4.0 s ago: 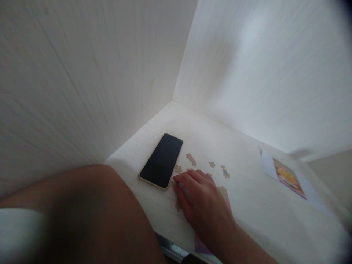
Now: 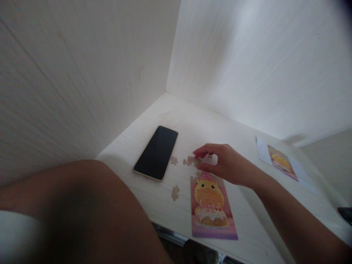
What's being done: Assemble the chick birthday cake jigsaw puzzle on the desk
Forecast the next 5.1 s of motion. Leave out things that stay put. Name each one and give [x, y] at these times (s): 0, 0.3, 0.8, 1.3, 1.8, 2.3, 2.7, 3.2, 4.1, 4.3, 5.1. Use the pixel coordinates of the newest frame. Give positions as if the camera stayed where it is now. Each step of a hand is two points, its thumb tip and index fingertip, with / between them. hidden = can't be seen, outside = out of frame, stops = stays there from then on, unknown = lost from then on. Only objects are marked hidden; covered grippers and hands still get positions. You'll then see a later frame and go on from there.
small beige jigsaw piece: [208, 156] [198, 159] [200, 162] [205, 164] [211, 166] [212, 165] [213, 165] [212, 166] [210, 165] stops
right hand: [200, 164]/[193, 157] [200, 161]/[196, 160] [204, 161]/[198, 164] [218, 168]/[215, 166] [213, 170]/[211, 165] stops

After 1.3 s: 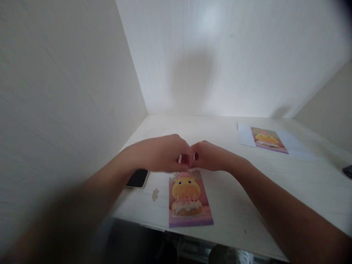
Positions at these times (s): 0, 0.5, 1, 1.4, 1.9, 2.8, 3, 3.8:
left hand: [186, 172]/[186, 169] [179, 169]/[177, 164] [179, 169]/[178, 163] [179, 167]/[177, 162] [182, 169]/[180, 165] [182, 176]/[178, 171] [182, 174]/[178, 169] [183, 175]/[177, 168]

